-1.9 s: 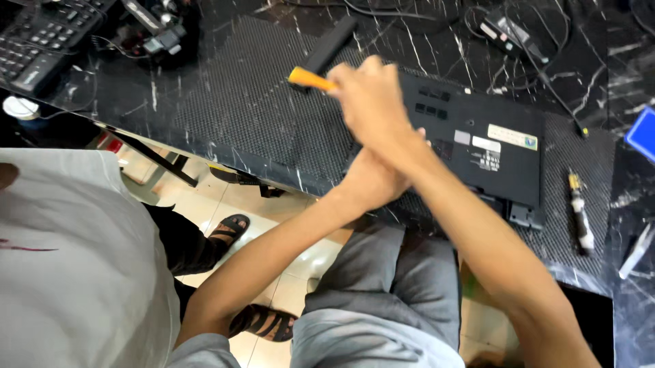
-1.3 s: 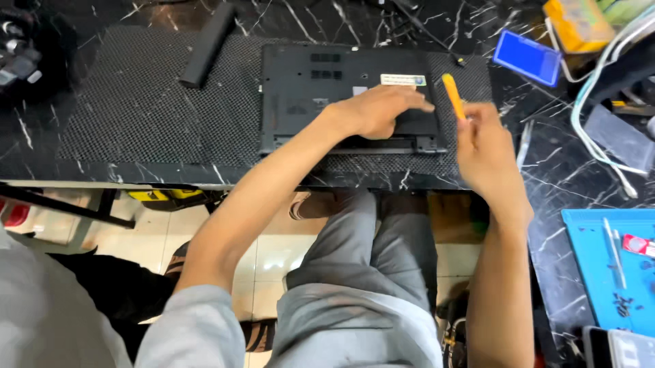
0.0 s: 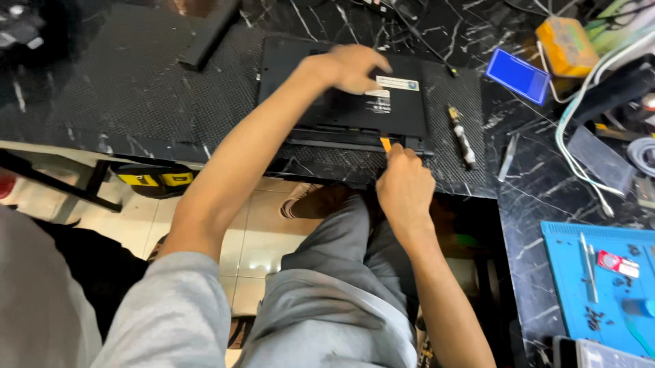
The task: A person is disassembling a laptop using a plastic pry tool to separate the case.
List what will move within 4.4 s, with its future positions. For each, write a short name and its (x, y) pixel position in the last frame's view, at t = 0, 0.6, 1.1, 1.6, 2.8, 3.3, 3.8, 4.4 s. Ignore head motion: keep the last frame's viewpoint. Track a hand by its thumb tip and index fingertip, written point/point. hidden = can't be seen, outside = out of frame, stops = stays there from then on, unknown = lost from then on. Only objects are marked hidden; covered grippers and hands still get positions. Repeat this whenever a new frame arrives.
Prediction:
orange plastic pry tool: (388, 147) (346, 138) (288, 133) (320, 171) (314, 172) (339, 198) (452, 181) (442, 188)
left hand: (380, 87)/(390, 68) (292, 33)/(272, 52) (289, 36)/(291, 18) (303, 117)/(280, 82) (246, 134)/(261, 119) (263, 147)/(264, 120) (341, 163)/(334, 126) (414, 167)/(437, 156)
right hand: (398, 172)/(393, 164) (354, 155)/(350, 155) (303, 156)/(294, 152) (315, 169)/(317, 173) (314, 175)/(311, 169) (333, 199)/(335, 194) (452, 183)/(451, 181) (437, 182)/(439, 178)

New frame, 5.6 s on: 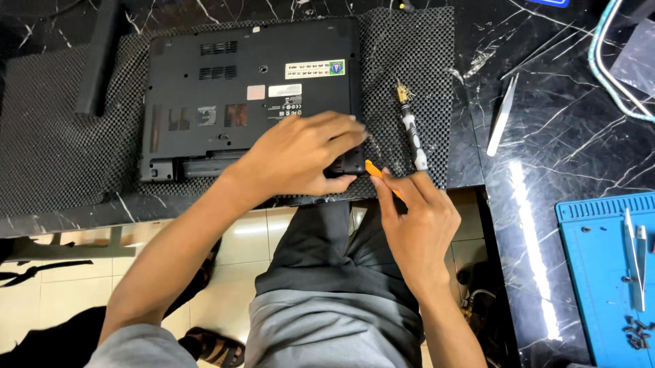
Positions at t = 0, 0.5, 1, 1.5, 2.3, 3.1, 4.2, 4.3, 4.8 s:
black laptop: (254, 100) (254, 100) (254, 100) (254, 100) (254, 100) (256, 101) (233, 41) (231, 15) outside
orange plastic pry tool: (388, 183) (377, 167) (386, 175) (376, 168) (381, 151) (367, 127) outside outside outside
left hand: (352, 178)/(362, 142) (361, 175)/(362, 143) (362, 171)/(360, 139) (354, 172)/(346, 149) (285, 170)/(268, 133) (181, 151)/(136, 157) (81, 70)/(17, 64) (55, 36)/(8, 43) outside
right hand: (377, 178)/(382, 180) (371, 171)/(384, 176) (372, 166)/(382, 174) (369, 176)/(383, 179) (366, 158)/(385, 184) (322, 170)/(372, 161) (322, 18)/(393, 18) outside outside

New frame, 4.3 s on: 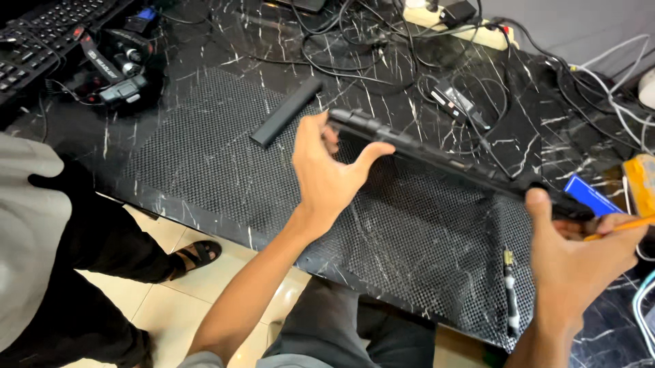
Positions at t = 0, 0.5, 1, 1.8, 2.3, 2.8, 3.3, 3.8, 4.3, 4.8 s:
black laptop: (455, 169) (469, 136) (468, 124) (470, 126) (462, 125) (468, 125) stops
orange plastic pry tool: (629, 225) outside (545, 91) (424, 74) (454, 43) (453, 57) (467, 34) (459, 42) (450, 31) (438, 26)
left hand: (388, 145)/(337, 122) (391, 68)/(367, 56) (392, 56)/(374, 58) (388, 60)/(372, 63) (387, 56)/(373, 62) (385, 57)/(373, 61) (384, 57)/(371, 62) stops
right hand: (537, 187)/(601, 226) (569, 134)/(615, 165) (565, 100)/(541, 106) (448, 70)/(430, 65) (473, 70)/(438, 70) (435, 57)/(446, 21) (422, 45)/(438, 42) (417, 44)/(421, 51) (402, 43)/(412, 48) (395, 44)/(410, 46)

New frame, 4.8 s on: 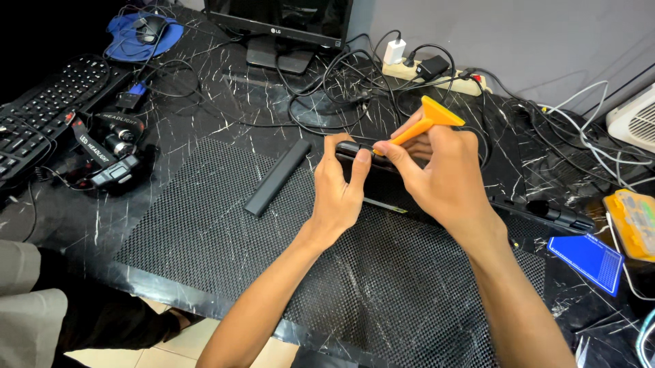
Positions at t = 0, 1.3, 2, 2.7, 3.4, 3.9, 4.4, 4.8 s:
orange plastic pry tool: (414, 130) (382, 127) (380, 127) (362, 121) (358, 131) (369, 87) (354, 159) (363, 96)
left hand: (363, 152)/(355, 148) (370, 150)/(358, 145) (375, 150)/(362, 135) (370, 146)/(360, 135) (370, 146)/(359, 139) (377, 140)/(361, 135) (373, 141)/(364, 137) (375, 142)/(355, 135)
right hand: (377, 146)/(390, 144) (349, 133)/(357, 134) (343, 132)/(351, 133) (347, 135)/(343, 133) (345, 124)/(361, 135) (346, 115)/(363, 114) (353, 143)/(344, 142) (344, 125)/(366, 133)

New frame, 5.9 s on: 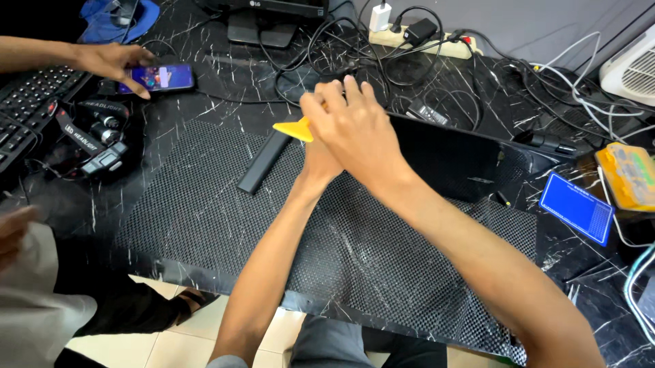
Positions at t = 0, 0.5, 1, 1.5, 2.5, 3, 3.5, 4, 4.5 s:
black laptop: (435, 151) (438, 150) (443, 157) (436, 163) (436, 155) (432, 156) (436, 153) (419, 156) (439, 187)
orange plastic pry tool: (299, 129) (392, 40) (626, 167) (429, 108) (347, 74) (330, 45) (340, 110) (531, 90) (581, 225)
left hand: (354, 110)/(341, 89) (361, 99)/(346, 101) (359, 112)/(348, 106) (368, 121)/(343, 115) (355, 110)/(335, 109) (362, 104)/(342, 86) (354, 106)/(336, 106) (368, 99)/(355, 103) (358, 149)/(344, 152)
right hand: (319, 103)/(320, 102) (348, 64)/(352, 72) (604, 146)/(593, 143) (383, 113)/(393, 112) (322, 94)/(335, 93) (318, 84)/(341, 83) (345, 88)/(335, 98) (500, 76)/(505, 79) (578, 210)/(547, 205)

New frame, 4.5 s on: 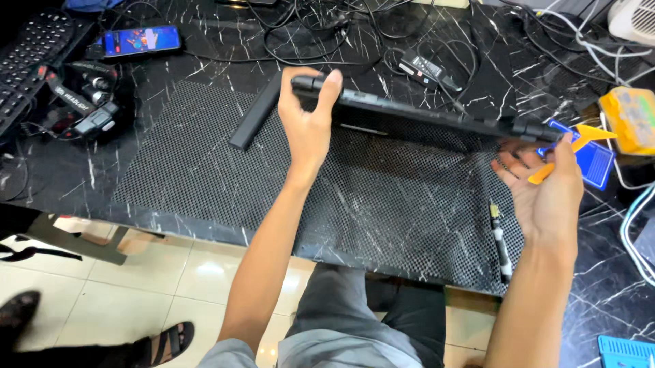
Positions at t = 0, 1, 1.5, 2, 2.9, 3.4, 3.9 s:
black laptop: (422, 119) (392, 190) (398, 175) (406, 155) (393, 152) (396, 151) (400, 158)
orange plastic pry tool: (568, 151) (508, 201) (544, 152) (565, 121) (457, 178) (444, 184) (392, 186)
left hand: (335, 75)/(322, 83) (314, 188)/(298, 174) (346, 200)/(283, 135) (352, 168)/(295, 120) (350, 174)/(299, 130) (350, 171)/(299, 128) (350, 174)/(298, 134)
right hand: (565, 135)/(535, 135) (470, 206)/(491, 220) (549, 161)/(506, 177) (563, 150)/(519, 175) (437, 176)/(436, 175) (429, 187)/(426, 181) (395, 188)/(375, 183)

